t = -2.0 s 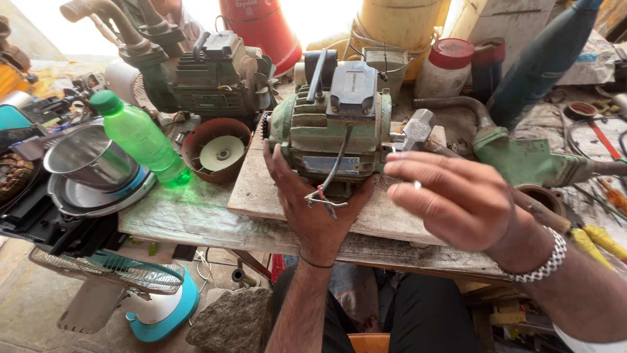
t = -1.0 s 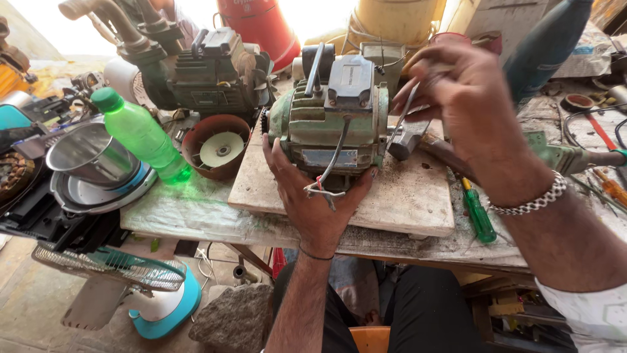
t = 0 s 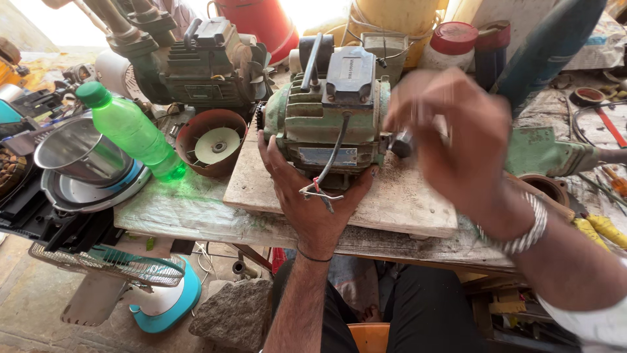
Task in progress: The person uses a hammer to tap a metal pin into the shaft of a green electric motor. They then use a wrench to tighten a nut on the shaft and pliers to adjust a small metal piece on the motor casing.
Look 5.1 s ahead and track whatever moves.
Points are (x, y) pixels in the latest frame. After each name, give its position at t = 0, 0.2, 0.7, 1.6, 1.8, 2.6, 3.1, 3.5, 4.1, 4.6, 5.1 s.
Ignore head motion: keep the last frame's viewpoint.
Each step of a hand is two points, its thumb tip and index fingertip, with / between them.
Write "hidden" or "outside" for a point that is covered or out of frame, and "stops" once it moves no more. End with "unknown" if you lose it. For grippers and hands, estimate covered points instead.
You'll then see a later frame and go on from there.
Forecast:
silver wrench: (399, 127) (397, 115) (419, 155) (403, 120) (400, 113) (398, 181) (385, 178) (397, 184) (412, 192) (397, 195) (397, 195)
wooden-handled hammer: (404, 145) (404, 145) (404, 145) (404, 145) (404, 145) (404, 145) (404, 145) (404, 145) (404, 145) (498, 157) (554, 156)
left hand: (371, 172)/(275, 140) (370, 175)/(273, 141) (373, 174)/(273, 141) (372, 174)/(274, 141) (371, 174)/(276, 140) (375, 175)/(277, 139) (375, 175)/(279, 138) (374, 172)/(278, 137) (373, 174)/(274, 139) (384, 175)/(268, 139) (379, 173)/(271, 140)
right hand: (401, 103)/(391, 103) (403, 69)/(392, 62) (427, 191)/(427, 184) (412, 134)/(396, 132) (411, 82)/(400, 73) (387, 225)/(391, 213) (371, 224)/(371, 217) (397, 174)/(382, 168) (421, 210)/(420, 202) (453, 171)/(478, 145) (516, 155)/(493, 157)

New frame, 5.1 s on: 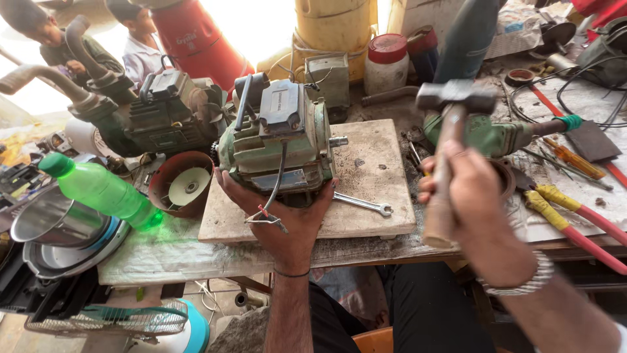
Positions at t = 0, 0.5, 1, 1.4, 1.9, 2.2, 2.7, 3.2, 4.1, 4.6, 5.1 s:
wooden-handled hammer: (448, 147) (404, 158) (384, 167) (386, 171) (388, 172) (410, 182) (397, 210) (423, 165) (403, 120) (422, 117) (422, 117)
green electric motor with grey terminal box: (276, 145) (276, 146) (276, 144) (274, 145) (273, 143) (276, 144) (275, 144) (275, 144) (277, 144) (280, 139) (285, 135)
left hand: (335, 184)/(224, 175) (335, 188)/(226, 173) (337, 190)/(225, 171) (335, 187)/(225, 169) (330, 186)/(223, 172) (330, 187)/(227, 172) (329, 185)/(226, 173) (332, 186)/(223, 174) (331, 185)/(229, 182) (335, 153)/(251, 130) (333, 159)/(255, 135)
right hand: (452, 144)/(437, 149) (404, 163)/(393, 166) (380, 168)/(370, 172) (392, 169)/(381, 168) (391, 180)/(378, 168) (415, 197)/(401, 183) (393, 212)/(382, 197) (408, 185)/(420, 154) (393, 135)/(396, 107) (386, 193)/(403, 176) (392, 208)/(407, 185)

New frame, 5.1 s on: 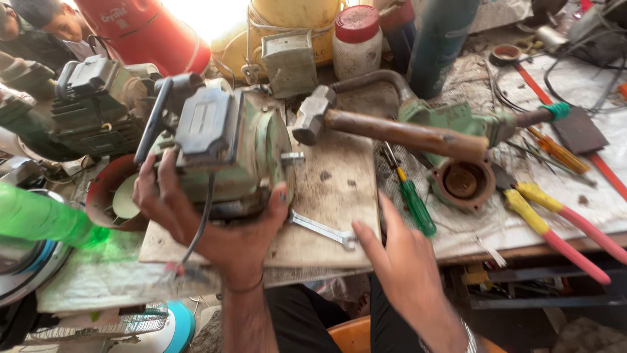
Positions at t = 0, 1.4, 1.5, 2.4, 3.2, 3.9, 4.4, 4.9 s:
long thin metal bolt: (558, 165) (559, 171) (557, 172) (321, 183) (310, 182) (298, 187) hidden hidden
green electric motor with grey terminal box: (218, 157) (219, 166) (218, 167) (216, 169) stops
left hand: (281, 181)/(178, 160) (276, 184)/(171, 169) (276, 186)/(171, 169) (286, 190)/(167, 167) (285, 188)/(166, 168) (287, 190)/(168, 168) (285, 191)/(168, 169) (286, 191)/(164, 164)
right hand: (358, 224)/(377, 193) (547, 184)/(559, 169) (562, 176)/(578, 164) (351, 182)/(353, 176) (351, 193)/(327, 181) (307, 185)/(302, 177) stops

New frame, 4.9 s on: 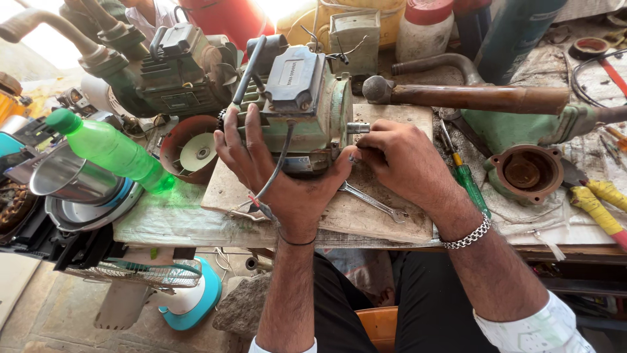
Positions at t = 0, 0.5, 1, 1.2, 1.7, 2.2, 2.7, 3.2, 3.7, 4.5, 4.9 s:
right hand: (363, 154)/(361, 149) (365, 158)/(362, 149) (364, 164)/(358, 143) (365, 162)/(356, 144) (368, 158)/(356, 145) (370, 159)/(361, 146) (368, 157)/(362, 149) (371, 161)/(360, 144) (372, 163)/(362, 151) (370, 164)/(360, 144) (368, 168)/(365, 156)

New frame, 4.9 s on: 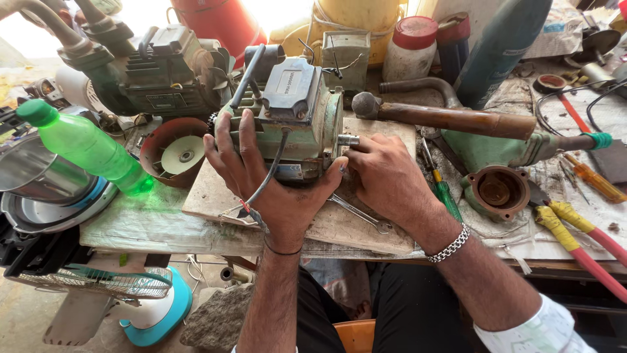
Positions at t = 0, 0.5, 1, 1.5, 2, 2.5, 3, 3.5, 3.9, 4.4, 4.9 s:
right hand: (353, 180)/(351, 167) (351, 179)/(351, 167) (353, 174)/(347, 154) (349, 174)/(346, 157) (346, 176)/(345, 155) (346, 172)/(345, 156) stops

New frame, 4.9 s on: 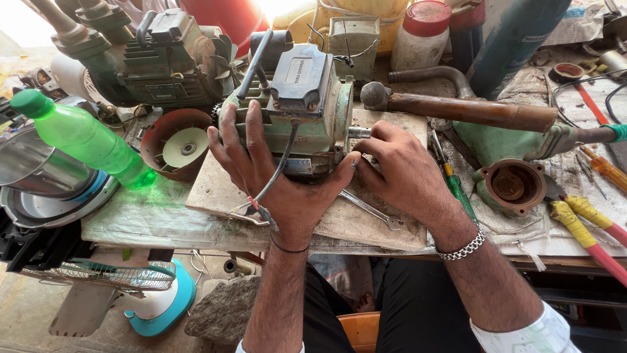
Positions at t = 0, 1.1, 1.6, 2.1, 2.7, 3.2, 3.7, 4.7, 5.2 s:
pliers with red and yellow handles: (576, 213) (575, 215) outside (441, 159) (426, 162) (424, 162) (425, 161) (427, 165) (426, 172)
right hand: (357, 167)/(359, 150) (567, 250)/(585, 221) (564, 250)/(576, 225) (485, 188)/(451, 163) (458, 179)/(440, 163) (460, 181)/(444, 161) (457, 178)/(441, 164) (455, 191)/(435, 170) (463, 199)/(443, 179)

